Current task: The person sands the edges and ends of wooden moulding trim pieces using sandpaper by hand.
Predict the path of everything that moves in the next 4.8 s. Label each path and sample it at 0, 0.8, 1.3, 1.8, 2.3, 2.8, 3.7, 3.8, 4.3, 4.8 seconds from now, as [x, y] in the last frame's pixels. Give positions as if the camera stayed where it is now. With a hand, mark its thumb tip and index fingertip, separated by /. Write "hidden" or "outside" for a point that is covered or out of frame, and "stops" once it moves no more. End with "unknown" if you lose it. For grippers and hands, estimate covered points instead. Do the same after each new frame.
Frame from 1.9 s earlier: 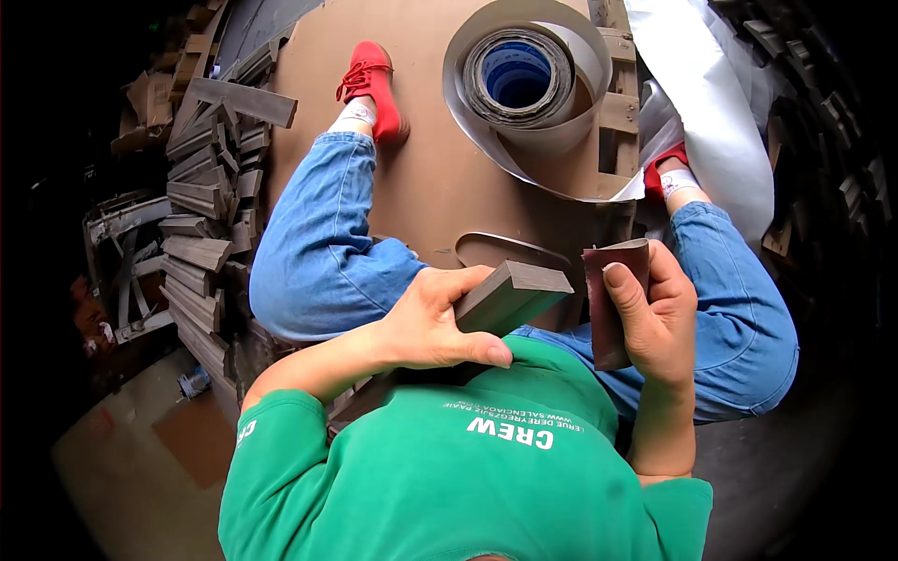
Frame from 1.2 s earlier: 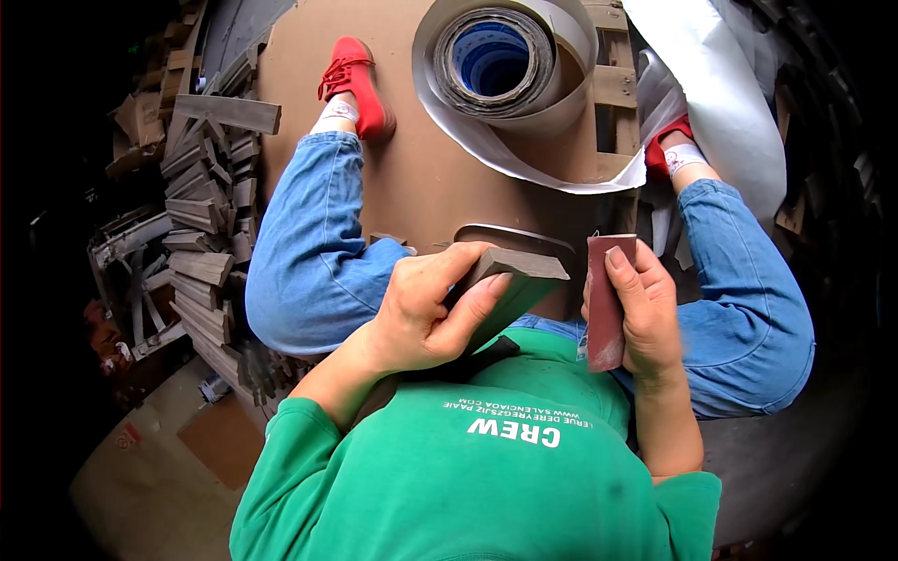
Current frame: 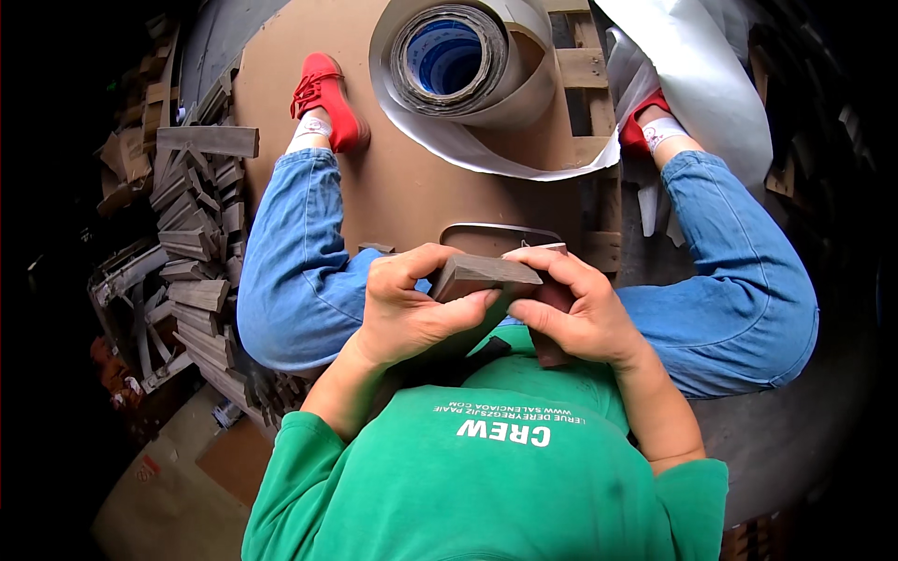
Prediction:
grey-brown wooden moulding piece: [480, 292] [483, 292] [487, 294] [483, 292] [476, 301] [484, 302] [474, 302] stops
folded maroon sandpaper: [550, 306] [572, 310] [594, 282] [518, 307] [511, 306] [507, 311] [496, 316] [493, 319] [493, 327] [518, 330]
left hand: [487, 294]/[475, 270] [489, 317]/[506, 275] [491, 323]/[510, 273] [476, 311]/[496, 271] [483, 329]/[505, 277] [483, 334]/[517, 272] [473, 339]/[508, 262] [469, 340]/[506, 265] stops
right hand: [518, 305]/[518, 262] [578, 279]/[562, 265] [598, 251]/[581, 238] [515, 284]/[519, 258] [504, 277]/[510, 261] [496, 288]/[501, 265] [485, 293]/[481, 269] [483, 296]/[479, 271] [479, 295]/[477, 273] [509, 276]/[486, 258]

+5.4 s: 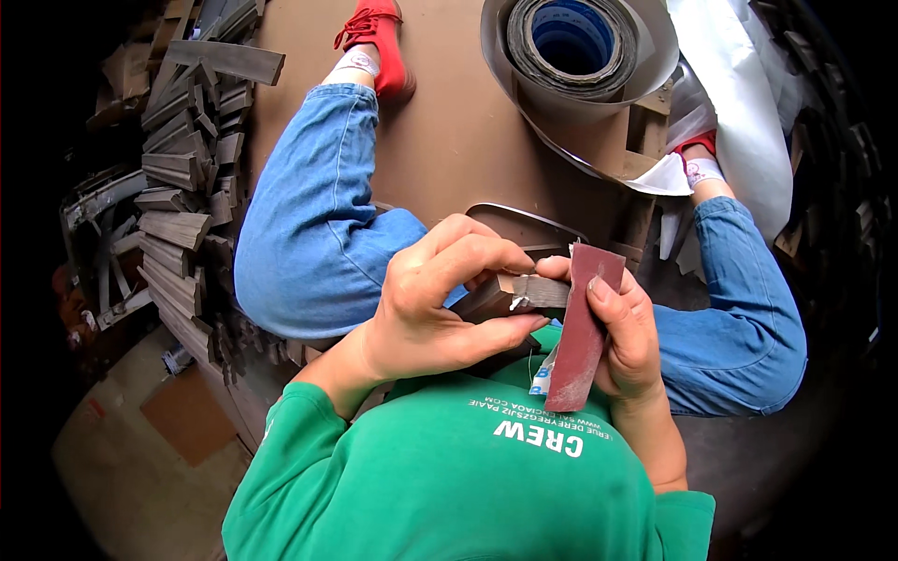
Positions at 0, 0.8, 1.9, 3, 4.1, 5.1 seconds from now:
grey-brown wooden moulding piece: [508, 299] [454, 336] [445, 334] [455, 333] [465, 359] [482, 386]
folded maroon sandpaper: [582, 327] [563, 329] [553, 334] [545, 339] [536, 246] [542, 222]
small blue and white glue tube: [542, 376] [522, 371] hidden hidden hidden hidden
left hand: [529, 329]/[525, 259] [505, 292]/[482, 270] [481, 256]/[460, 260] [474, 310]/[451, 306] [462, 390]/[467, 349] [471, 406]/[492, 361]
right hand: [600, 281]/[569, 251] [574, 295]/[550, 266] [544, 314]/[534, 279] [535, 323]/[524, 295] [548, 248]/[554, 210] [501, 359]/[495, 350]

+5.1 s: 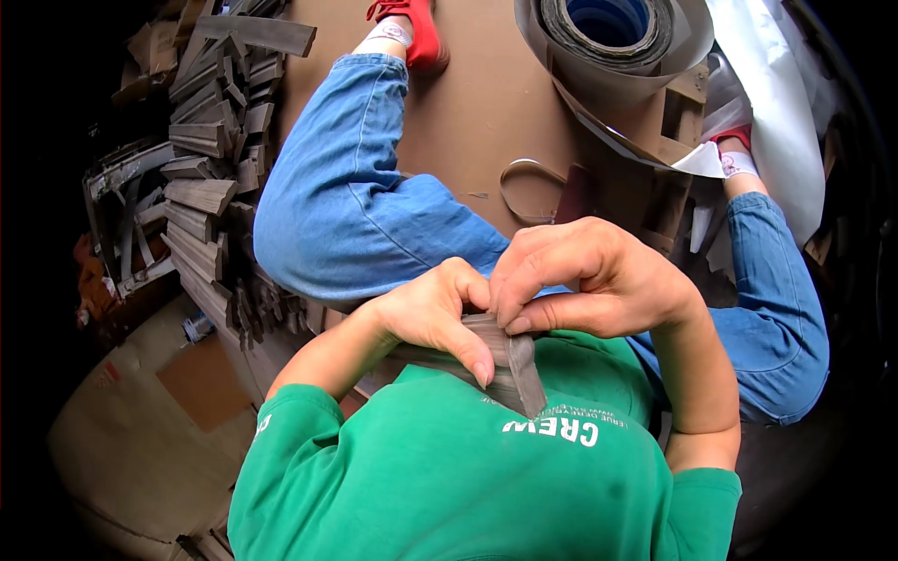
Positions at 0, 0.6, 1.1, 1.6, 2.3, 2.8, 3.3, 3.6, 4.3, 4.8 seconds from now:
grey-brown wooden moulding piece: [498, 362] [495, 361] [469, 355] [442, 360] [481, 372] [475, 366] [477, 365] [472, 365] [460, 361] [461, 352]
left hand: [484, 383]/[511, 338] [474, 387]/[506, 342] [469, 382]/[459, 346] [437, 420]/[397, 364] [453, 355]/[417, 362] [454, 379]/[417, 385] [444, 371]/[415, 379] [437, 365]/[414, 377] [434, 351]/[412, 363] [476, 358]/[426, 324]
right hand: [520, 333]/[514, 322] [516, 328]/[511, 317] [525, 403]/[511, 318] [492, 392]/[489, 352] [495, 398]/[492, 351] [494, 399]/[494, 352] [496, 399]/[495, 348] [498, 399]/[495, 351] [500, 390]/[475, 348] [499, 386]/[511, 345]

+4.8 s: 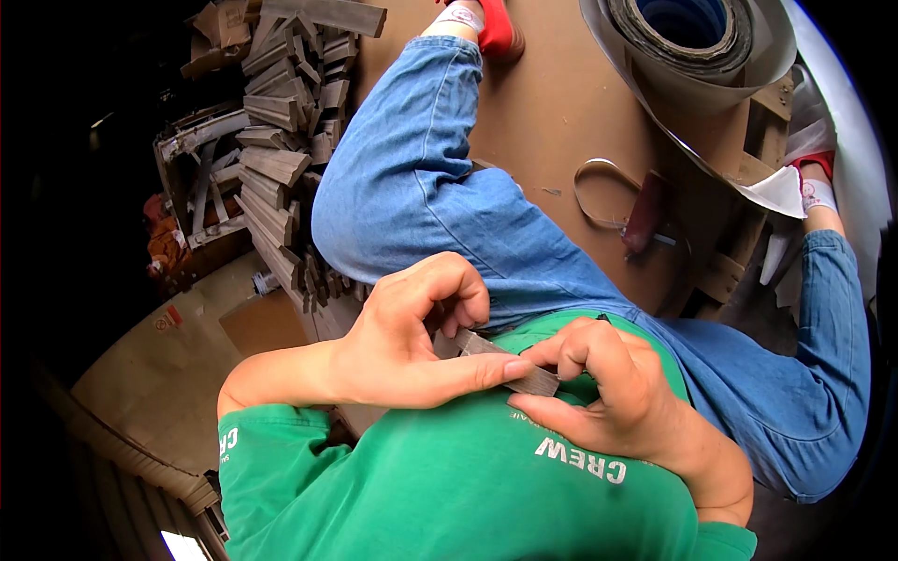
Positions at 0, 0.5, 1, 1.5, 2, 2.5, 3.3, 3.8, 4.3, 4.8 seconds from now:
grey-brown wooden moulding piece: [498, 360] [499, 361] [541, 302] [564, 298] [565, 302] [561, 293] [594, 299] [576, 302] stops
folded maroon sandpaper: [644, 212] [644, 212] [644, 212] [644, 212] [644, 212] [644, 212] [644, 212] [664, 212] [671, 274] [644, 295]
left hand: [512, 368]/[468, 327] [475, 311]/[460, 285] [547, 318]/[554, 290] [583, 319]/[597, 265] [555, 313]/[554, 278] [566, 293]/[570, 246] [593, 273]/[572, 278] [586, 306]/[604, 273] stops
right hand: [531, 399]/[548, 363] [530, 389]/[561, 369] [574, 329]/[618, 316] [595, 319]/[636, 305] [585, 314]/[626, 302] [589, 314]/[630, 302] [665, 237]/[683, 238] [653, 230]/[689, 218] [671, 299]/[673, 252] [656, 321]/[648, 295]

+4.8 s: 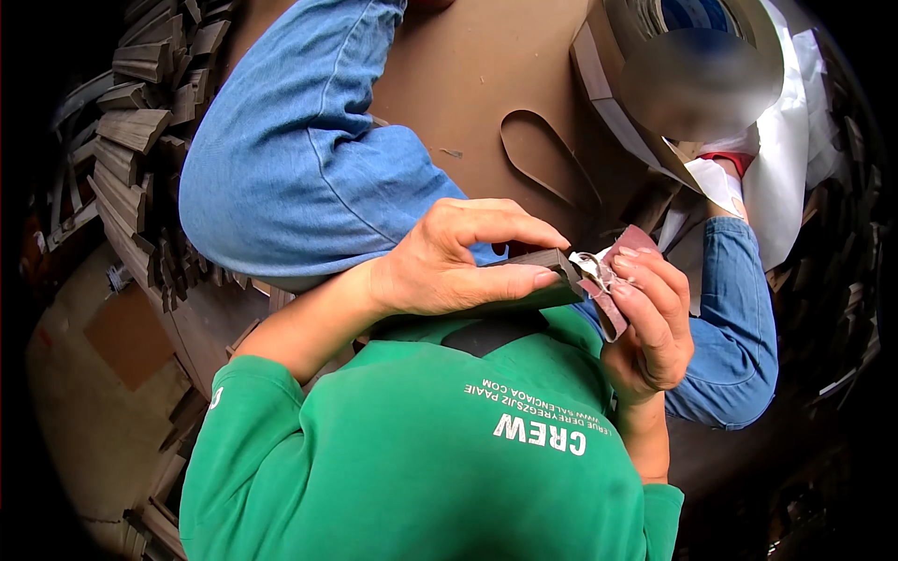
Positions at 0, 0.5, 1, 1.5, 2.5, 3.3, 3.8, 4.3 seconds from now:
grey-brown wooden moulding piece: [519, 288] [495, 285] [508, 288] [468, 304] [481, 320] [475, 333] [473, 338] [474, 347]
folded maroon sandpaper: [615, 280] [584, 268] [611, 282] [560, 257] [608, 272] [585, 255] [600, 266] [577, 269]
left hand: [533, 286]/[557, 246] [524, 286]/[555, 244] [523, 280]/[550, 247] [533, 267]/[546, 254] [546, 283]/[528, 277] [548, 300]/[547, 279] [549, 306]/[545, 284] [557, 324]/[538, 285]
right hand: [602, 298]/[613, 279] [563, 305]/[570, 281] [606, 300]/[629, 277] [562, 265]/[563, 236] [590, 264]/[578, 246] [566, 269]/[595, 260] [578, 283]/[576, 261] [553, 280]/[587, 265]

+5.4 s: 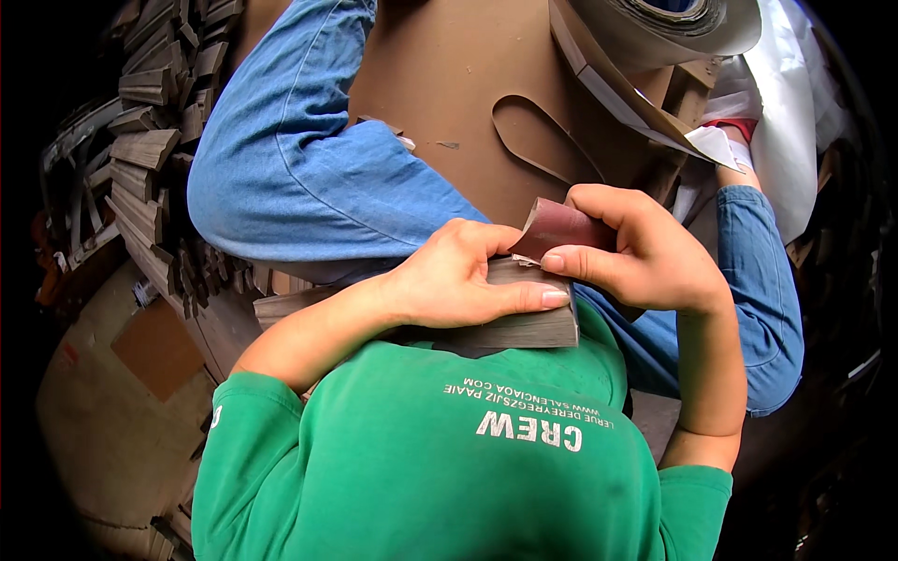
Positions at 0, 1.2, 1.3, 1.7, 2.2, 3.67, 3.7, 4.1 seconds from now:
grey-brown wooden moulding piece: [470, 331] [470, 323] [472, 323] [473, 329] [471, 329] [472, 306] stops
folded maroon sandpaper: [563, 231] [622, 227] [613, 245] [579, 251] [589, 228] [597, 269] [606, 257] [582, 284]
left hand: [558, 302]/[545, 270] [543, 296]/[531, 274] [544, 297]/[531, 273] [546, 303]/[533, 273] [544, 305]/[534, 275] [560, 231]/[523, 269] [560, 235]/[524, 270] [558, 240]/[526, 272]
right hand: [555, 261]/[576, 245] [608, 218]/[595, 193] [601, 259]/[586, 223] [568, 267]/[589, 267] [569, 216]/[576, 215] [598, 298]/[599, 275] [603, 288]/[601, 267] [578, 307]/[579, 289]

